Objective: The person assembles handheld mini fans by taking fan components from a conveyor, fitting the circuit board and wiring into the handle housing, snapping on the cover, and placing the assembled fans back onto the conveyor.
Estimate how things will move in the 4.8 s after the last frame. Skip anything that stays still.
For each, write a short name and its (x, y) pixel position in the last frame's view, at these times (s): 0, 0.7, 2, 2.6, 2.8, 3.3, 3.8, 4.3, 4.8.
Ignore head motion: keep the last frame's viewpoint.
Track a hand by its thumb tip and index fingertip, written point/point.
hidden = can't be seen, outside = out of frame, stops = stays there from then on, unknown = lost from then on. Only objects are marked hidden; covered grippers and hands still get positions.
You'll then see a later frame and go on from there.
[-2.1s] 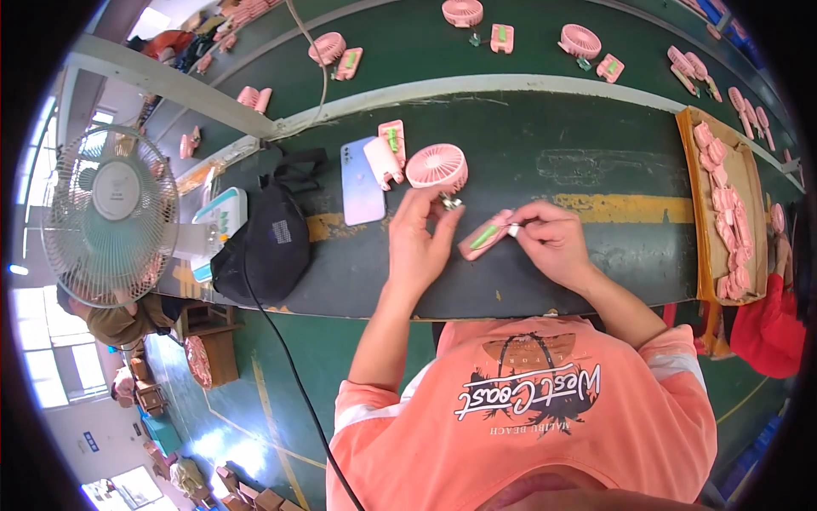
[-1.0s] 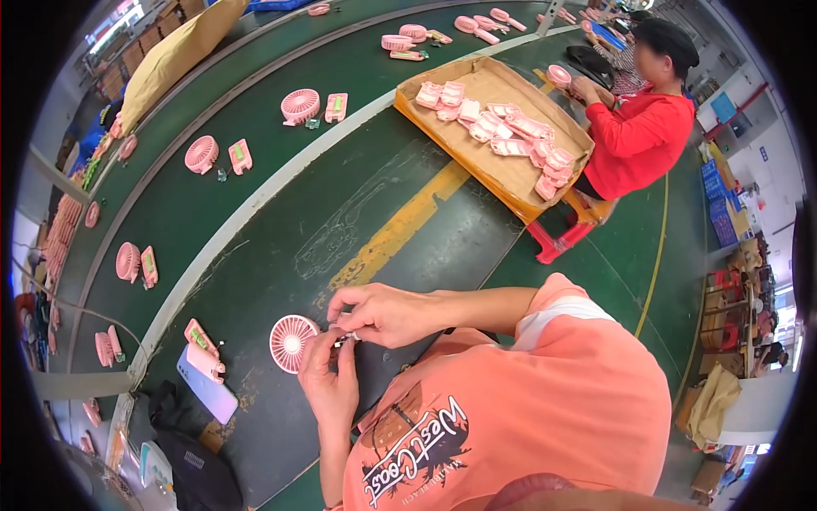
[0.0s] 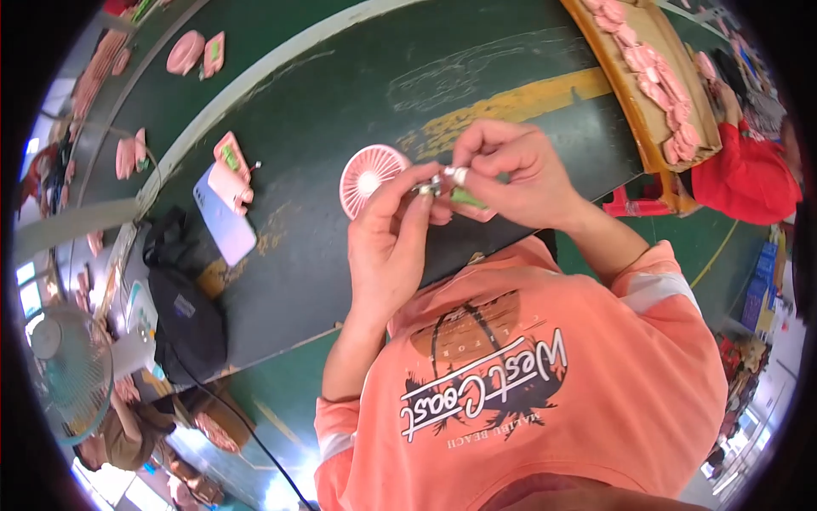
pink round fan head: (374, 181) (371, 184) (373, 191) (379, 189) (378, 188) (376, 192) (378, 190) (360, 141) (383, 120)
pink handle housing with green battery: (470, 201) (458, 211) (460, 211) (475, 227) (453, 219) (452, 224) (451, 234) (427, 141) (430, 173)
small green circuit board: (430, 188) (431, 189) (434, 199) (437, 206) (435, 207) (435, 213) (433, 218) (390, 122) (424, 153)
left hand: (422, 199)/(430, 171) (434, 201)/(434, 188) (424, 210)/(426, 191) (427, 218)/(429, 202) (425, 218)/(429, 202) (426, 223)/(431, 211) (423, 227)/(429, 218) (390, 177)/(350, 116) (405, 156)/(361, 110)
right hand: (460, 178)/(467, 189) (457, 195)/(476, 198) (462, 195)/(468, 216) (461, 203)/(463, 218) (458, 197)/(457, 212) (452, 207)/(457, 223) (447, 211)/(452, 224) (412, 116)/(416, 137) (446, 143)/(447, 150)

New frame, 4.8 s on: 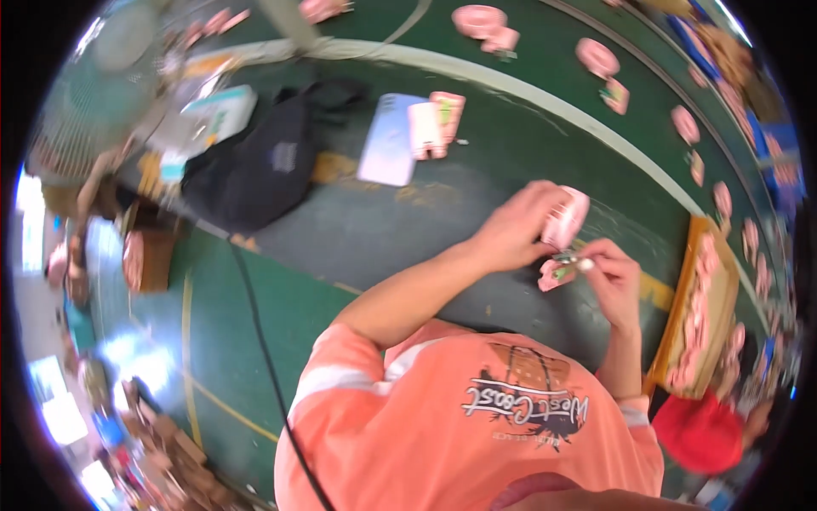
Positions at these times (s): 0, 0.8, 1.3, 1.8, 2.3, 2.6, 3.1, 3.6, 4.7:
pink round fan head: (566, 217) (585, 240) (599, 248) (650, 255) (652, 260) (638, 285) (629, 271) (618, 266) (600, 234)
pink handle housing with green battery: (558, 272) (558, 285) (541, 295) (560, 245) (575, 282) (565, 248) (572, 271) (567, 290) (562, 274)
small green circuit board: (566, 258) (553, 248) (559, 261) (601, 238) (594, 278) (583, 274) (578, 303) (574, 313) (573, 274)
left hand: (551, 248)/(565, 200) (543, 261)/(567, 221) (553, 280)/(565, 262) (562, 224)/(576, 213) (582, 294)/(583, 286) (578, 242)/(581, 246) (579, 284)/(591, 270) (586, 274)/(584, 290) (577, 272)/(585, 266)
right hand: (584, 265)/(579, 269) (574, 246)/(601, 209) (612, 230)/(619, 211) (665, 260)/(649, 227) (668, 265)/(655, 233) (652, 302)/(641, 244) (623, 272)/(649, 236) (623, 257)/(620, 239) (584, 287)/(588, 299)

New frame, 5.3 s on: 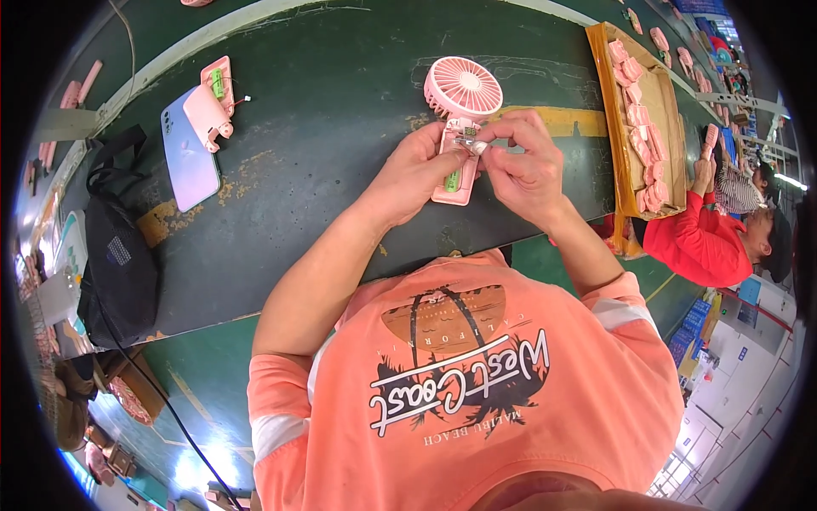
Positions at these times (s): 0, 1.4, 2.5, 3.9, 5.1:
pink round fan head: (463, 88) (453, 88) (450, 84) (445, 88) (431, 74)
pink handle housing with green battery: (457, 164) (450, 168) (446, 163) (440, 170) (441, 153)
small green circuit board: (466, 137) (453, 140) (449, 136) (446, 144) (438, 123)
left hand: (464, 151)/(475, 137) (457, 153)/(469, 141) (449, 135)/(463, 137) (445, 141)/(456, 141) (436, 123)/(453, 124)
right hand: (488, 146)/(490, 159) (472, 151)/(475, 158) (480, 151)/(484, 148) (455, 151)/(458, 153) (530, 159)/(524, 149)

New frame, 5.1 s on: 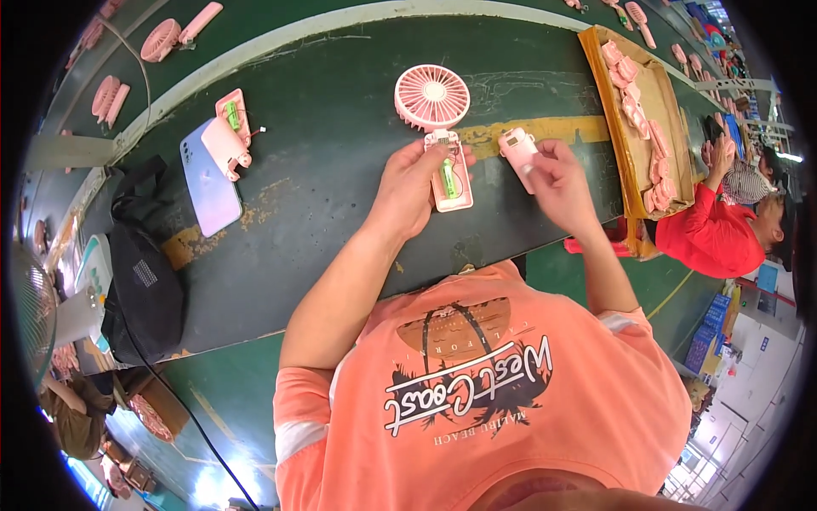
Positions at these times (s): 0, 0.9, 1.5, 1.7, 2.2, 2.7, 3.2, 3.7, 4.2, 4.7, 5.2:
pink round fan head: (431, 97) (436, 99) (443, 100) (439, 99) (494, 99) (486, 83) (456, 87) (439, 21) outside outside outside
pink handle housing with green battery: (448, 172) (453, 169) (456, 169) (451, 165) (468, 191) (462, 169) (441, 158) (458, 89) outside outside outside
pink handle cover: (521, 157) (457, 165) (456, 165) (451, 160) (464, 190) (462, 167) (441, 157) (458, 89) outside outside outside
small green circuit board: hidden hidden hidden hidden hidden outside outside outside outside outside (524, 26)
left hand: (440, 144)/(457, 144) (454, 153)/(467, 145) (455, 157)/(462, 154) (450, 155)/(458, 148) (446, 156)/(489, 170) (475, 175)/(483, 164) (464, 171)/(462, 153) (456, 160)/(462, 149) (456, 158)/(475, 154) (448, 153)/(471, 151) (443, 151)/(469, 145)
right hand: (534, 170)/(527, 162) (448, 185)/(460, 176) (441, 193)/(451, 180) (444, 196)/(449, 180) (502, 157)/(457, 132) (476, 140)/(450, 121) (452, 147)/(436, 131) (454, 69)/(444, 50) outside outside outside

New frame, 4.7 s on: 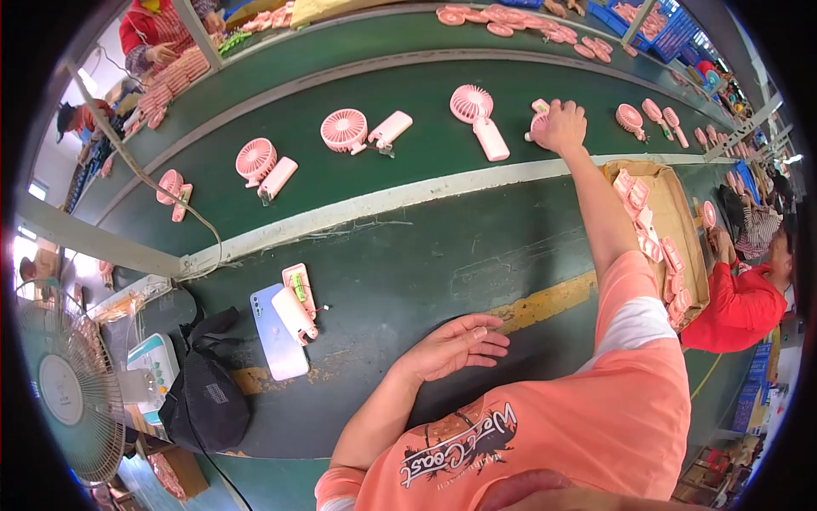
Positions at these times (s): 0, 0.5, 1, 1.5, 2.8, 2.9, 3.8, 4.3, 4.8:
pink round fan head: (546, 126) (587, 185) (647, 460) (664, 399) (494, 385) (499, 378) (496, 361) (539, 338) (542, 347)
pink handle housing with green battery: hidden hidden (498, 373) (463, 357) (453, 324) (455, 327) (481, 354) (461, 354) (456, 355)
small green circuit board: (529, 137) (541, 225) (535, 392) (533, 381) hidden hidden (486, 388) (530, 395) (514, 380)
left hand: (479, 332)/(499, 323) (475, 332)/(497, 320) (482, 357)/(491, 331) (463, 332)/(469, 304) (463, 316)/(468, 302) (466, 318)/(471, 304) (488, 330)/(497, 341) (476, 343)/(481, 332) (466, 345)/(475, 334)
right hand: (534, 135)/(555, 109) (529, 152)/(552, 129) (482, 272)/(493, 212) (526, 224)/(505, 215) (494, 321)/(498, 280) (503, 310)/(504, 273) (511, 285)/(505, 271) (500, 360)/(505, 358) (488, 369)/(489, 372)

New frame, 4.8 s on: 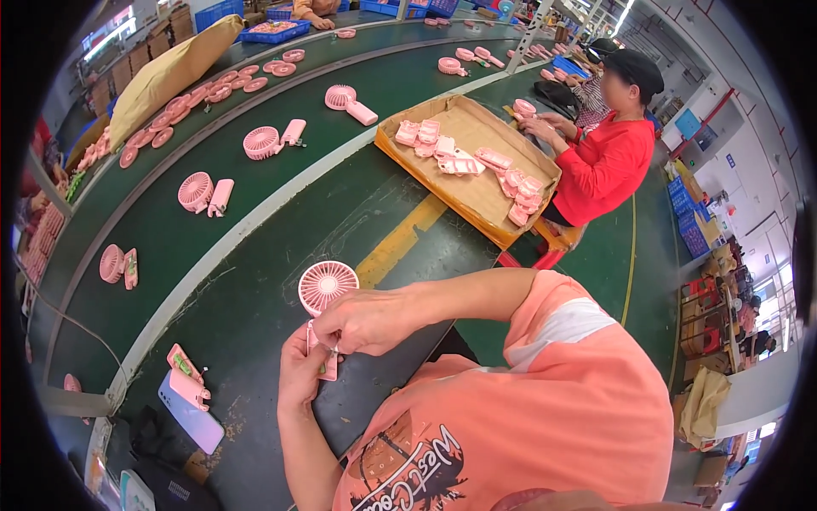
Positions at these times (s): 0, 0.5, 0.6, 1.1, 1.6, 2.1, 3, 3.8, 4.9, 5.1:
pink round fan head: (328, 289) (303, 284) stops
pink handle housing with green battery: (323, 353) (327, 342) (329, 336) (339, 334) (337, 333) (339, 333) (342, 337) stops
small green circuit board: (333, 330) (324, 321) (329, 315) stops
left hand: (325, 340)/(328, 327) (320, 328)/(322, 310) (325, 323)/(326, 306) (336, 323)/(342, 312) (333, 321)/(340, 312) (331, 321)/(341, 313) (328, 320)/(339, 315) (321, 319)/(336, 314) (327, 320)/(337, 312) (328, 320)/(338, 313)
right hand: (350, 347)/(352, 349) (333, 318)/(332, 323) (340, 314)/(339, 320) (347, 309)/(347, 318) (345, 309)/(344, 316) (344, 314)/(343, 318) (342, 315)/(338, 326) (360, 323)/(358, 331) (351, 301)/(334, 308) (352, 302)/(337, 304)

